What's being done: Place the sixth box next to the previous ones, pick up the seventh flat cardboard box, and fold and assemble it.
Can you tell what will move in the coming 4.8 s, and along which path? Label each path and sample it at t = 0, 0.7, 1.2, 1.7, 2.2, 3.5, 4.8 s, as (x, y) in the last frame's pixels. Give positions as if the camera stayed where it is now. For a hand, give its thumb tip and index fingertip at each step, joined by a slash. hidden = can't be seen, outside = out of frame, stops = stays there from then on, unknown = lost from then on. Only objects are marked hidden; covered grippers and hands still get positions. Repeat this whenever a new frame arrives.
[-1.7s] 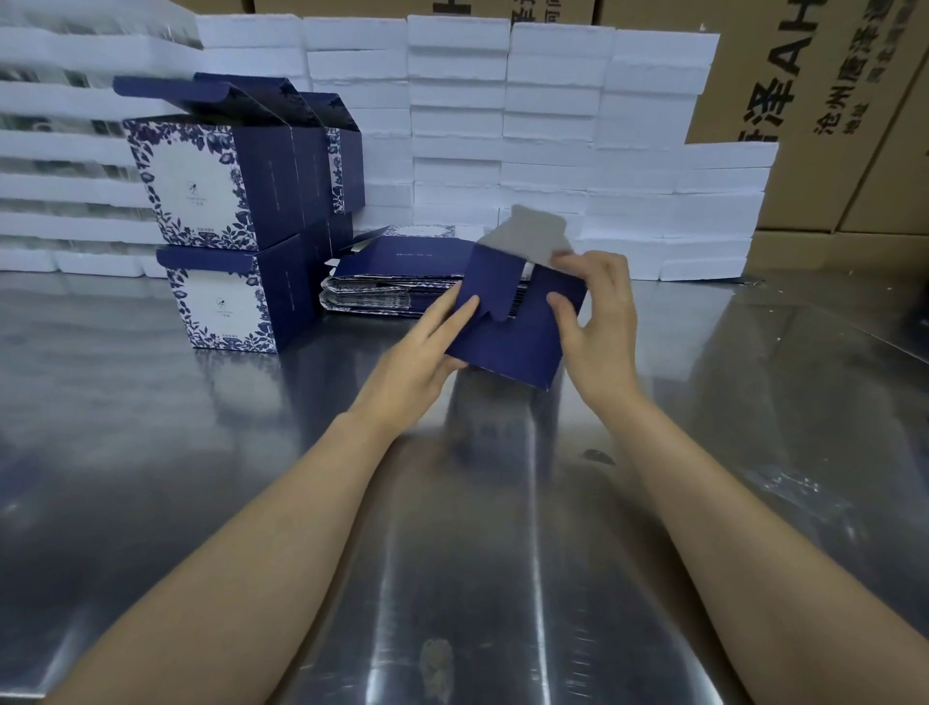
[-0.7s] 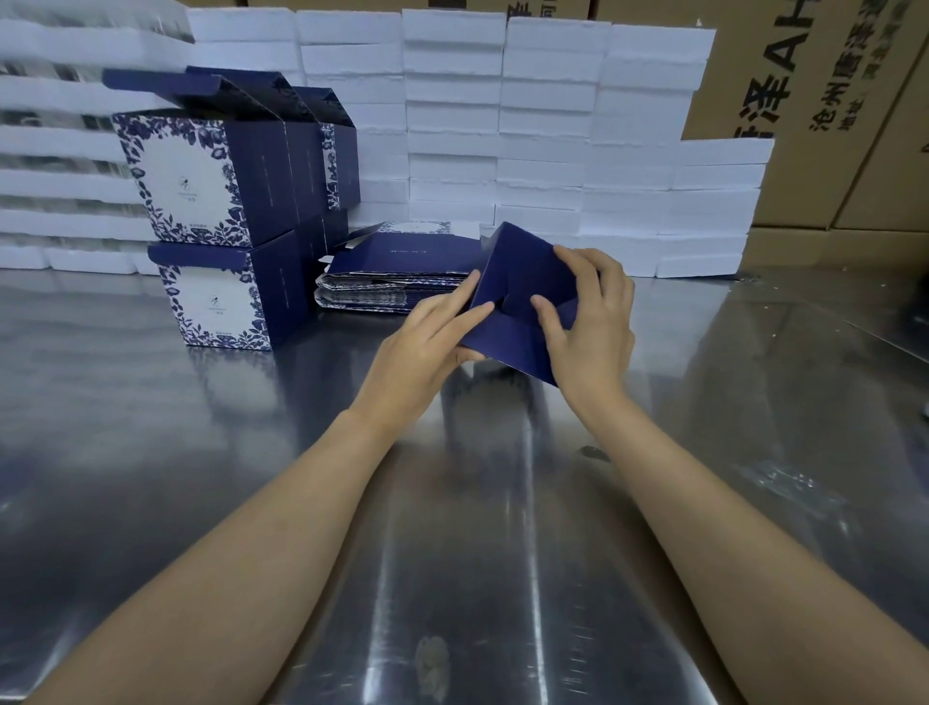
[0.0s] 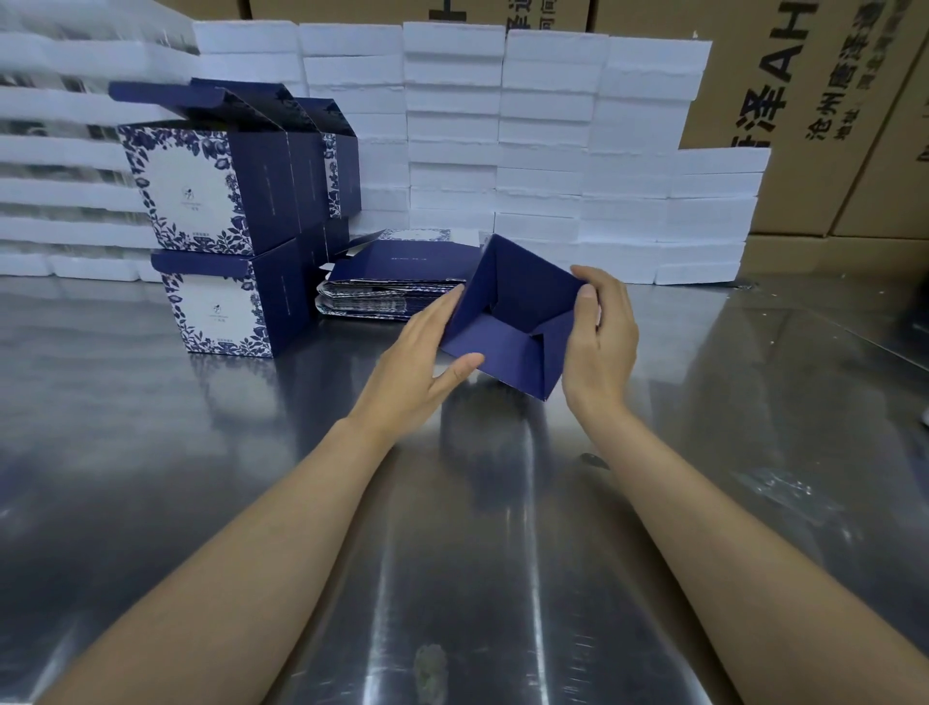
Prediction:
navy floral cardboard box: (515, 315) (476, 308) (477, 302) (481, 306) (469, 303) (457, 299) (478, 314)
left hand: (479, 348)/(461, 284) (439, 324)/(400, 306) (417, 304)/(409, 278) (416, 299)/(416, 276) (434, 314)/(429, 305) (400, 337)/(391, 303) (444, 307)/(405, 271)
right hand: (592, 292)/(571, 267) (536, 313)/(543, 278) (550, 302)/(525, 296) (537, 303)/(532, 352) (529, 307)/(533, 268) (557, 331)/(549, 310) (517, 354)/(519, 297)

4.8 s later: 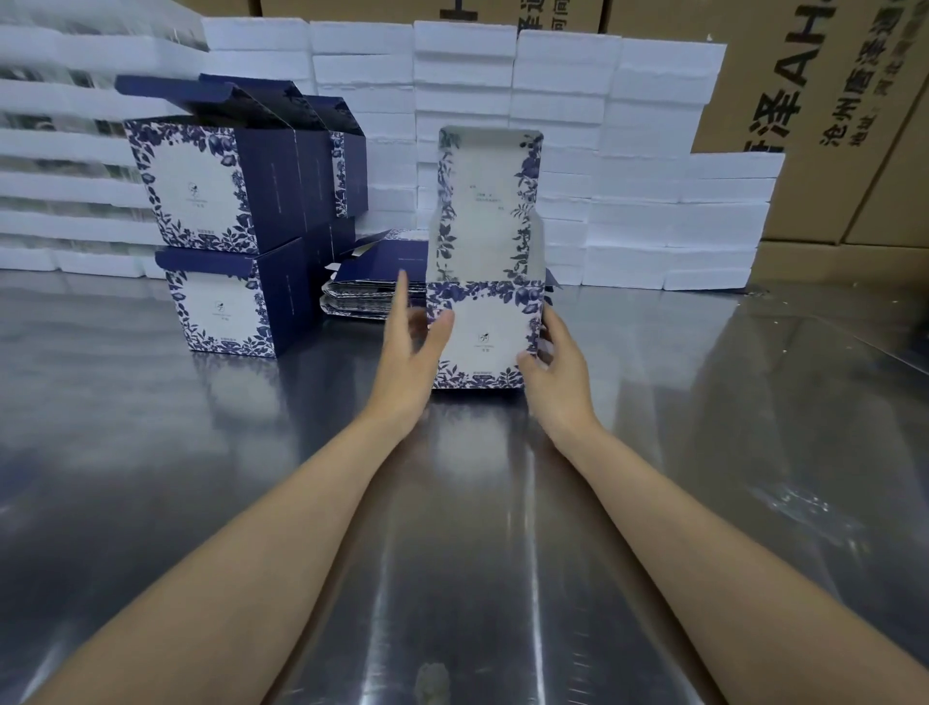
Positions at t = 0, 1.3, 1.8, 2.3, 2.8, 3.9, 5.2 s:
navy floral cardboard box: (485, 317) (493, 306) (499, 309) (503, 313) (509, 310) (506, 375) (498, 373)
left hand: (451, 310)/(412, 272) (426, 333)/(433, 343) (423, 316)/(421, 359) (432, 339)/(444, 363) (440, 326)/(440, 317) (455, 287)/(480, 261) (423, 285)/(452, 321)
right hand: (525, 359)/(528, 301) (593, 322)/(606, 294) (587, 321)/(569, 290) (616, 274)/(582, 212) (613, 271)/(598, 187) (564, 265)/(583, 218) (581, 286)/(527, 305)

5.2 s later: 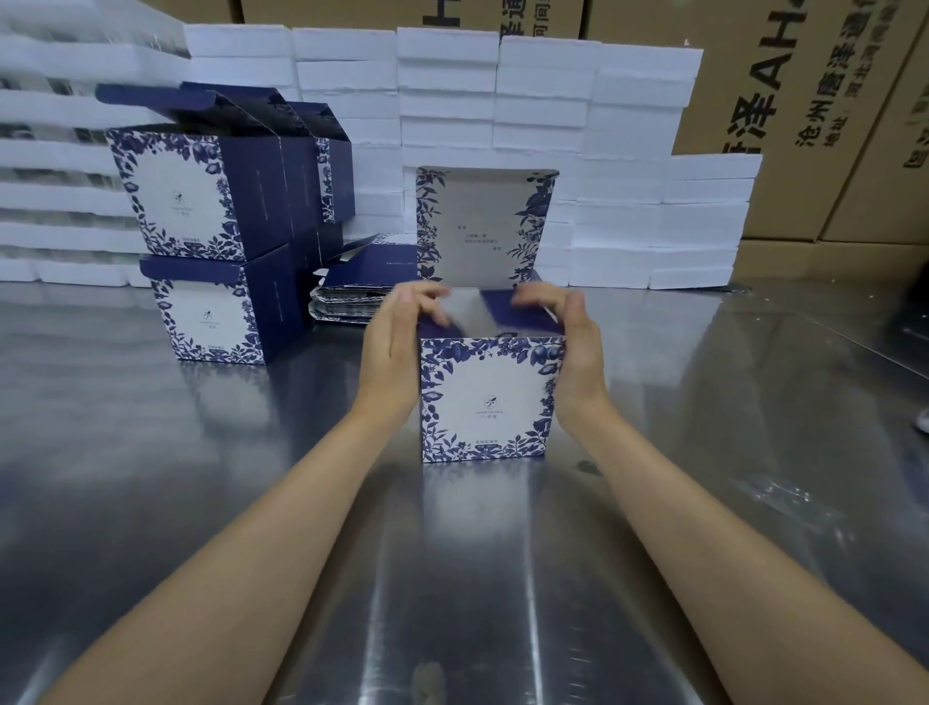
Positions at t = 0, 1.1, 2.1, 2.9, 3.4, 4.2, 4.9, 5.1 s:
navy floral cardboard box: (488, 375) (505, 382) (486, 367) (485, 368) (487, 366) (504, 357) (611, 297) (598, 279)
left hand: (411, 290)/(441, 325) (460, 316)/(458, 274) (446, 304)/(454, 285) (466, 295)/(464, 286) (460, 289)/(458, 271) (479, 326)/(468, 286) (577, 314)/(593, 259) (557, 299)/(576, 250)
right hand: (566, 288)/(514, 308) (564, 314)/(556, 299) (523, 309)/(516, 295) (508, 291)/(510, 287) (530, 278)/(523, 273) (531, 322)/(537, 312) (642, 292)/(644, 260) (620, 280)/(625, 245)

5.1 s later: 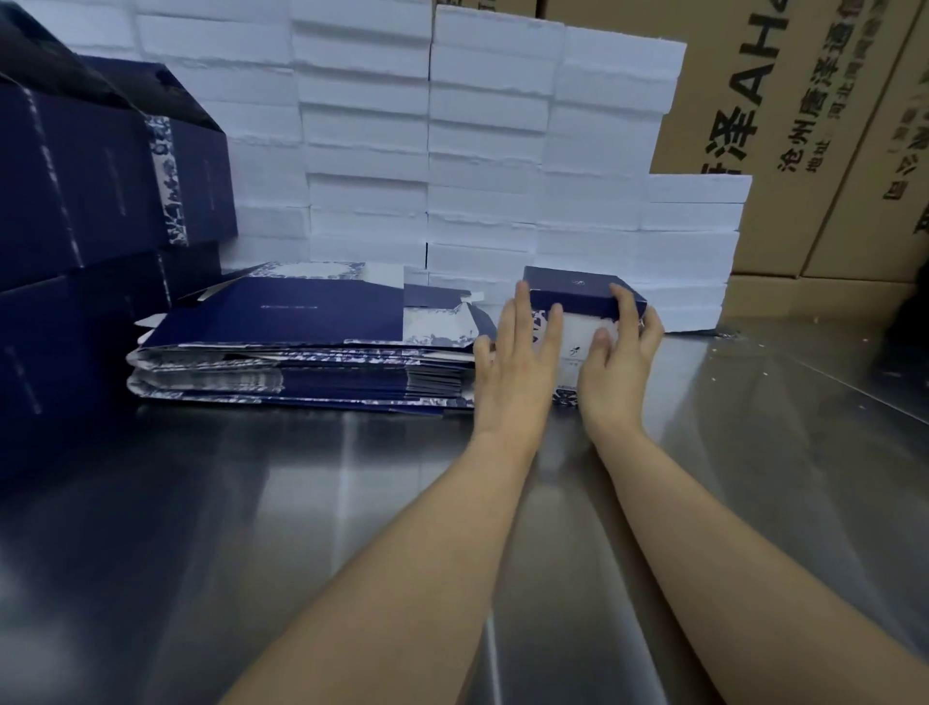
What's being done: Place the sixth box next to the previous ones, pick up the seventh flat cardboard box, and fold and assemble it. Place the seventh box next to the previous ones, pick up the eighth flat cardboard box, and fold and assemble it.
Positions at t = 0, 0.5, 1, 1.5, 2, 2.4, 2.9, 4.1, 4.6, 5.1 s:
navy floral cardboard box: (578, 331) (532, 304) stops
navy floral cardboard box: (308, 310) (308, 310) (308, 310) (308, 310) (308, 310) (308, 310) (309, 310) (381, 426) (355, 573) (368, 550)
left hand: (519, 359)/(545, 290) (543, 366)/(542, 321) (461, 457)/(483, 448) (338, 553)/(382, 562) (356, 510)/(365, 451) (350, 511)/(365, 464) (359, 506)/(356, 441) (155, 437)/(179, 395) (69, 425)/(168, 442) (288, 523)/(266, 476)
right hand: (609, 333)/(613, 284) (545, 295)/(572, 267) (485, 437)/(473, 402) (388, 537)/(375, 532) (383, 402)/(352, 335) (354, 380)/(322, 334) (350, 386)/(322, 329) (511, 431)/(507, 370) (356, 585)/(351, 516) (483, 499)/(521, 483)

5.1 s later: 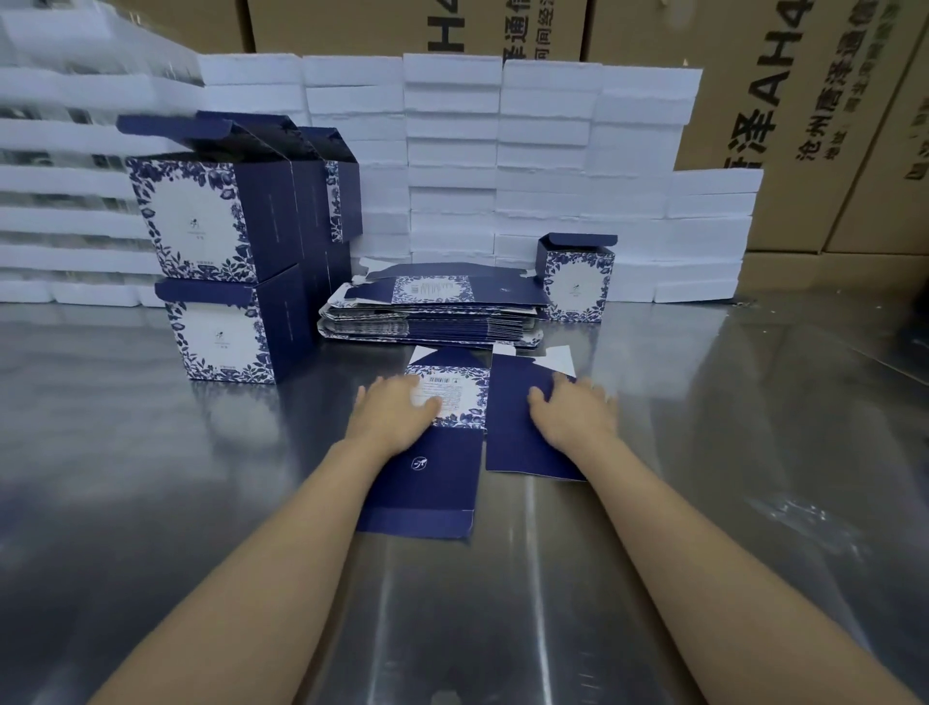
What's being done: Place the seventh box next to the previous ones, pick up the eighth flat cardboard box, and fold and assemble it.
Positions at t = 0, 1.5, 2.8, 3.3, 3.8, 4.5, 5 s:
navy floral cardboard box: (472, 419) (460, 334) hidden hidden (494, 377) (481, 306) (459, 322)
left hand: (435, 393)/(415, 375) (485, 373)/(377, 327) unknown
right hand: (540, 388)/(563, 386) (517, 336)/(554, 310) unknown

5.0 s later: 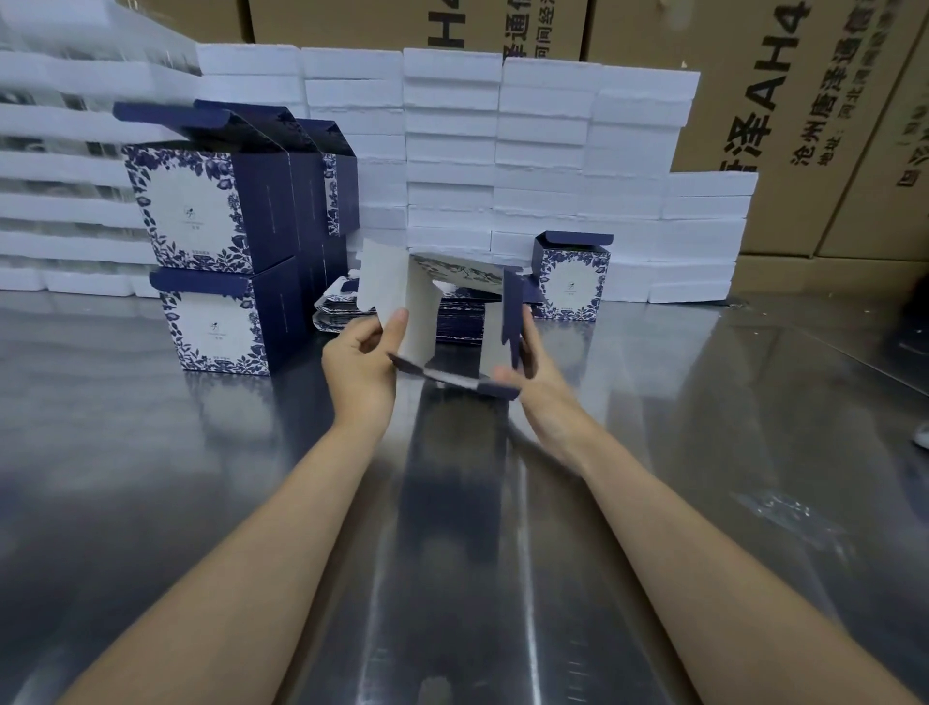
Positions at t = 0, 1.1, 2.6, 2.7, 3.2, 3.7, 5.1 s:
navy floral cardboard box: (454, 317) (450, 318) (500, 326) (507, 324) (506, 315) (517, 333) (525, 330)
left hand: (404, 310)/(389, 360) (377, 312)/(381, 358) (439, 371)/(454, 304) (447, 370)/(458, 308) (456, 368)/(458, 309) (470, 381)/(472, 318) (478, 380)/(482, 319)
right hand: (475, 379)/(510, 308) (486, 361)/(513, 308) (558, 337)/(538, 277) (575, 328)/(547, 273) (608, 296)/(598, 252) (570, 318)/(559, 279) (540, 321)/(541, 281)

